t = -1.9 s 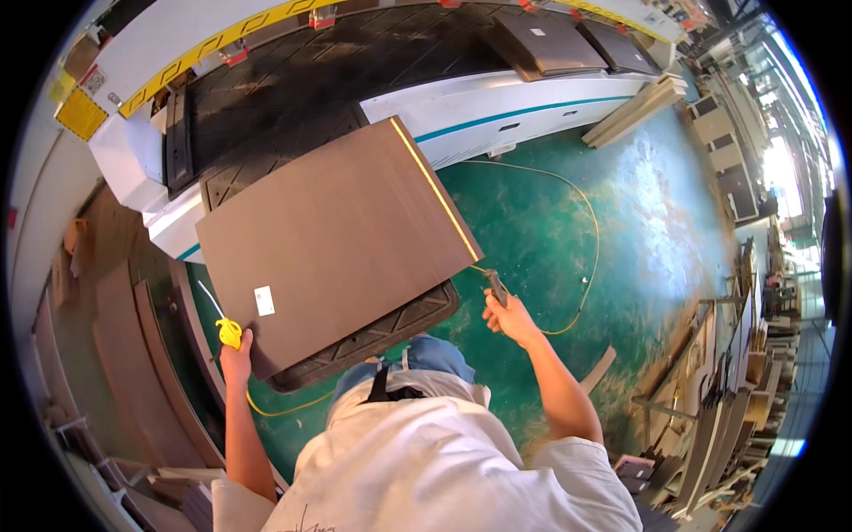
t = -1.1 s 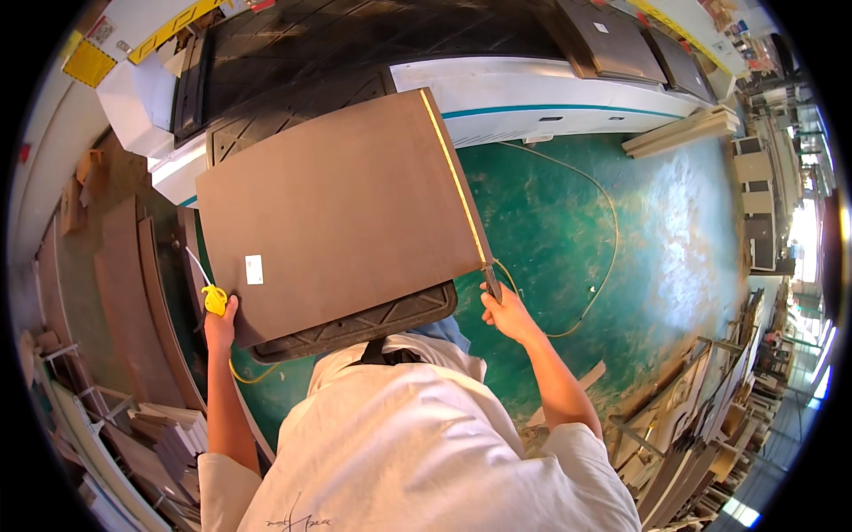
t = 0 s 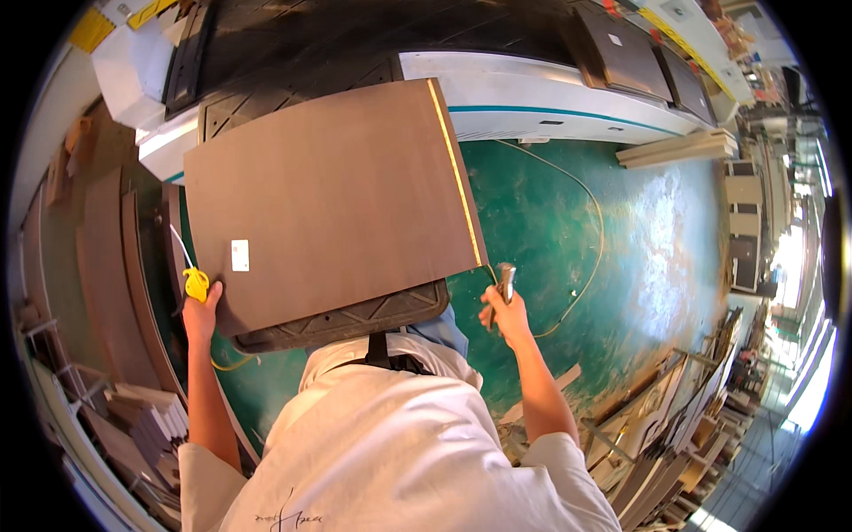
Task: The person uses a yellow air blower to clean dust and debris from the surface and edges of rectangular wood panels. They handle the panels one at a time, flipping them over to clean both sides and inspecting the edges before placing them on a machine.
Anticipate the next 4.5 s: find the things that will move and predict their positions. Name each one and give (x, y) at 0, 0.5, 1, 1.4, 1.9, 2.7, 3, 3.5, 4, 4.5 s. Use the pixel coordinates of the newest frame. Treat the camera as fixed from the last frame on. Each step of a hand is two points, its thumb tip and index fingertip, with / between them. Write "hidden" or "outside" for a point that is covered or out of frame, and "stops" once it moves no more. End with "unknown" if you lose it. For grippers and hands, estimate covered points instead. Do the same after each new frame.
brown wood panel: (333, 202) (335, 218) (312, 236) (340, 258) (345, 265) (354, 282) stops
yellow air blow gun: (196, 283) (307, 391) (440, 289) (426, 343) (389, 377) (410, 345) (411, 343) (411, 340) (418, 349) (435, 437)
metal cutting pliers: (505, 285) (487, 271) (539, 255) (538, 202) (506, 269) (490, 302) (492, 299) (487, 302) (497, 297) (521, 256)
left hand: (219, 283)/(207, 292) (320, 372)/(318, 379) (457, 281)/(459, 279) (454, 339)/(449, 337) (404, 360)/(400, 358) (427, 334)/(424, 331) (426, 333)/(424, 331) (429, 331)/(426, 329) (439, 357)/(433, 362) (444, 439)/(433, 447)
right hand: (490, 286)/(488, 296) (463, 281)/(463, 283) (528, 266)/(525, 266) (528, 216)/(524, 215) (518, 276)/(498, 269) (495, 315)/(494, 302) (500, 310)/(490, 295) (496, 309)/(474, 296) (503, 307)/(503, 292) (525, 269)/(525, 259)

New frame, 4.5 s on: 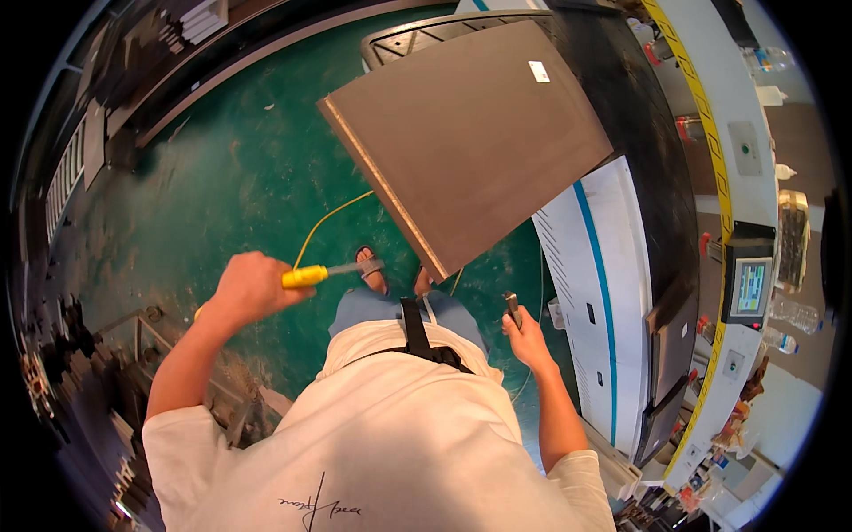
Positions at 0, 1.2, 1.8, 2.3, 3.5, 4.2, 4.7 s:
brown wood panel: (473, 136) (503, 121) (517, 102) (502, 96) (505, 93) (503, 89) (494, 89)
yellow air blow gun: (305, 277) (335, 201) (360, 160) (379, 135) (341, 167) (348, 165) (364, 162)
metal cutting pliers: (513, 309) (768, 246) hidden hidden hidden hidden hidden
small scraper blade: hidden hidden hidden (489, 66) hidden (590, 51) (358, 62)
left hand: (309, 287)/(286, 280) (367, 201)/(356, 222) (391, 170)/(378, 172) (404, 140)/(394, 146) (365, 164)/(360, 179) (374, 158)/(368, 173) (390, 155)/(385, 169)
right hand: (504, 317)/(508, 316) (765, 255)/(771, 250) (773, 181)/(774, 180) (493, 67)/(493, 68) (473, 41)/(471, 37) (592, 54)/(594, 58) (366, 59)/(367, 60)

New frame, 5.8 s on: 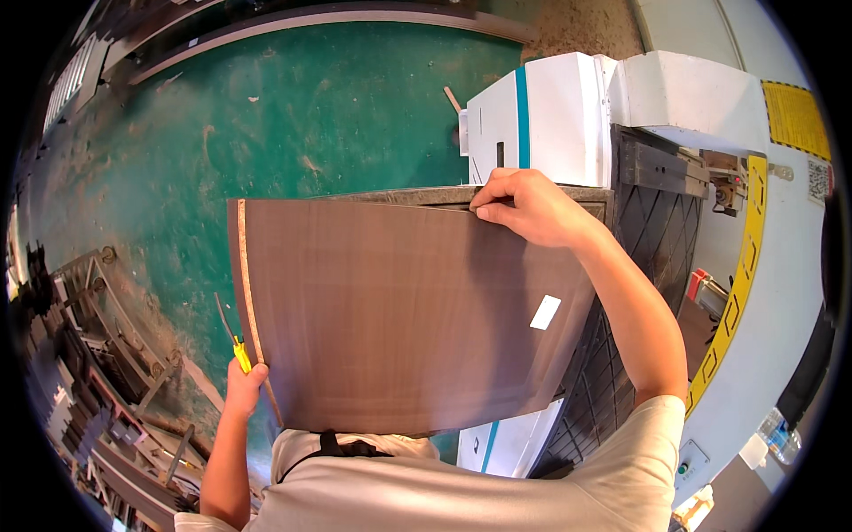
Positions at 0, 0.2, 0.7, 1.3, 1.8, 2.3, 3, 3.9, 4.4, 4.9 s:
brown wood panel: (410, 319) (410, 318) (415, 318) (418, 319) (423, 314) (429, 305) (419, 330) (399, 330) (403, 327) (399, 333)
yellow air blow gun: (241, 354) (241, 352) (246, 352) (247, 341) (236, 336) (220, 329) (236, 319) (179, 345) (263, 345) (217, 311)
small scraper blade: (473, 209) (474, 208) (487, 209) (313, 231) (615, 235) (558, 297) (520, 385) (396, 252) (372, 424) (472, 426)
left hand: (264, 363)/(263, 354) (265, 362)/(264, 352) (268, 360)/(266, 354) (274, 350)/(268, 351) (260, 340)/(254, 341) (238, 330)/(245, 323) (260, 323)/(256, 331) (195, 354)/(202, 344) (277, 364)/(273, 349) (235, 337)/(229, 330)
right hand: (485, 209)/(480, 207) (485, 207)/(480, 203) (498, 209)/(497, 211) (332, 248)/(326, 219) (612, 241)/(613, 241) (579, 305)/(573, 303) (518, 395)/(520, 391) (407, 267)/(411, 263) (379, 429)/(382, 426) (468, 432)/(469, 426)

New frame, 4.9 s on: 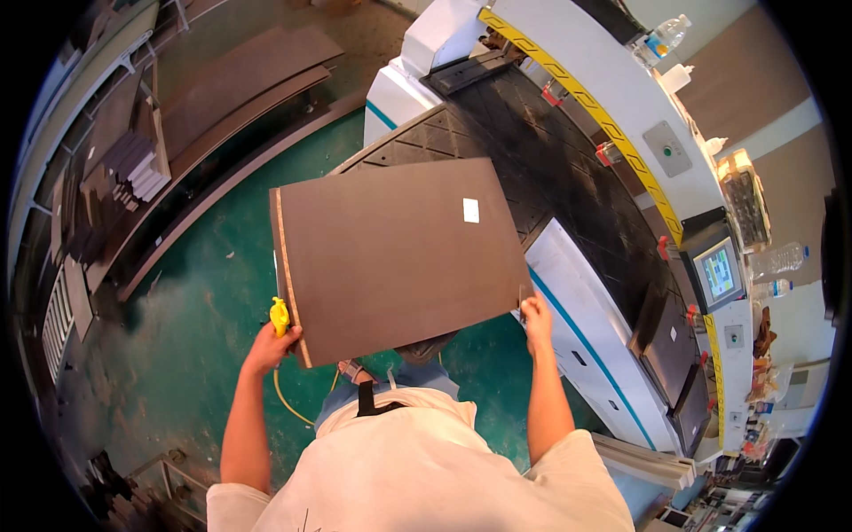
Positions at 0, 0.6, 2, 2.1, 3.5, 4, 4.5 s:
brown wood panel: (402, 255) (451, 246) (414, 230) (414, 230) (424, 228) (421, 230) (416, 237)
yellow air blow gun: (280, 315) (171, 228) (220, 389) (231, 400) (303, 282) (286, 299) (283, 317)
small scraper blade: (520, 295) (671, 252) (504, 154) (478, 156) hidden (521, 255) (502, 127)
left hand: (301, 326)/(295, 333) (199, 233)/(223, 231) (244, 391)/(241, 387) (250, 399)/(247, 396) (324, 290)/(316, 302) (313, 301)/(308, 313) (310, 313)/(305, 327)
right hand: (522, 301)/(521, 300) (666, 259)/(666, 252) (499, 158)/(501, 161) (478, 157)/(480, 160) (512, 280)/(514, 283) (533, 254)/(530, 246) (510, 133)/(510, 131)

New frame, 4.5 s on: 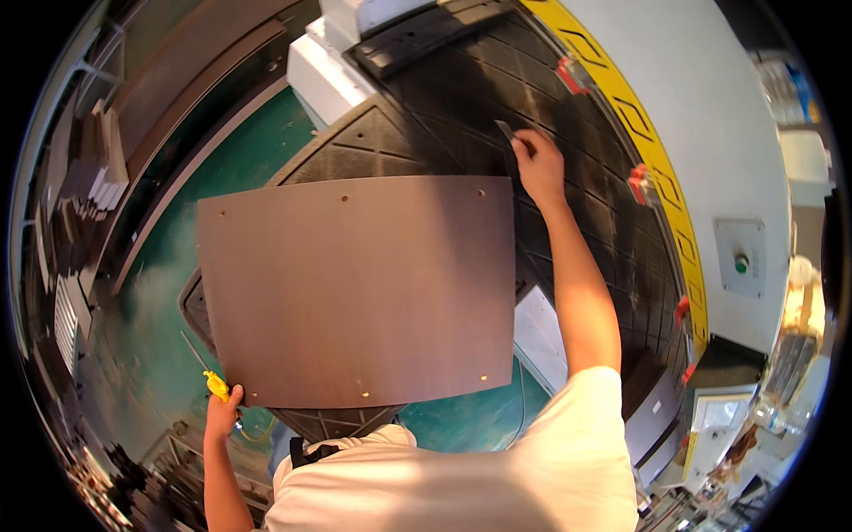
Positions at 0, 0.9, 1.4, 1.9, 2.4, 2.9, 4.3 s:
brown wood panel: (357, 293) (325, 320) (296, 306) (295, 306) (303, 307) (307, 311) (296, 306)
yellow air blow gun: (217, 386) (202, 404) (162, 240) (172, 215) (177, 202) stops
small scraper blade: (505, 130) (370, 196) (273, 206) (225, 220) (232, 220) (233, 218) (261, 216)
left hand: (239, 382)/(240, 388) (224, 401)/(222, 402) (175, 238)/(166, 238) (188, 204)/(191, 209) (191, 195)/(193, 201) stops
right hand: (517, 143)/(518, 138) (382, 194)/(373, 189) (277, 199)/(278, 201) (229, 213)/(231, 215) (233, 216)/(240, 218) (237, 216)/(242, 213) (267, 216)/(273, 214)

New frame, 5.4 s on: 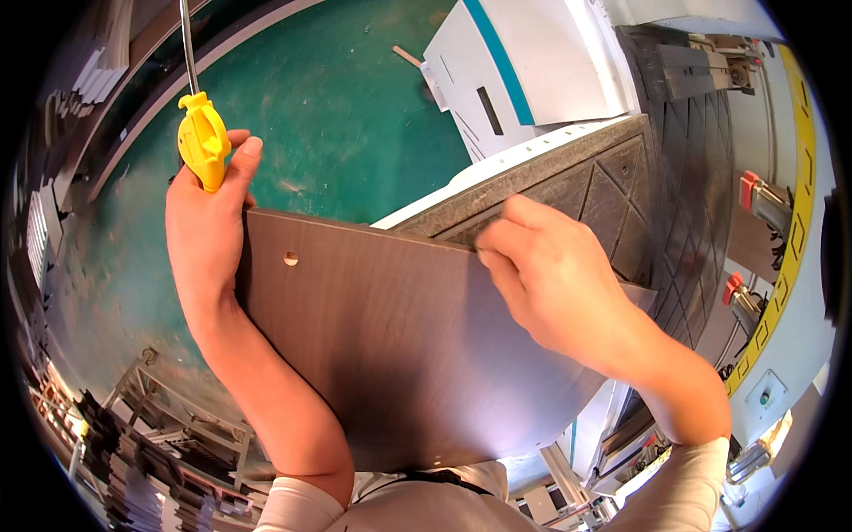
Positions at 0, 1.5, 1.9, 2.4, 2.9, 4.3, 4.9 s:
brown wood panel: (426, 348) (446, 355) (447, 357) (454, 363) (440, 369) stops
yellow air blow gun: (204, 140) (198, 139) (198, 136) (187, 138) (170, 141) (165, 144) (169, 139)
small scraper blade: (475, 249) (515, 260) (526, 261) (604, 265) (584, 277) stops
left hand: (259, 137)/(249, 146) (257, 138)/(247, 146) (259, 136)/(247, 142) (244, 138)/(238, 137) (224, 140)/(221, 135) stops
right hand: (493, 257)/(509, 263) (528, 260)/(525, 253) (539, 270)/(541, 264) (611, 267)/(603, 262) (594, 277)/(592, 273) (600, 279)/(595, 274) (601, 281)/(604, 280)

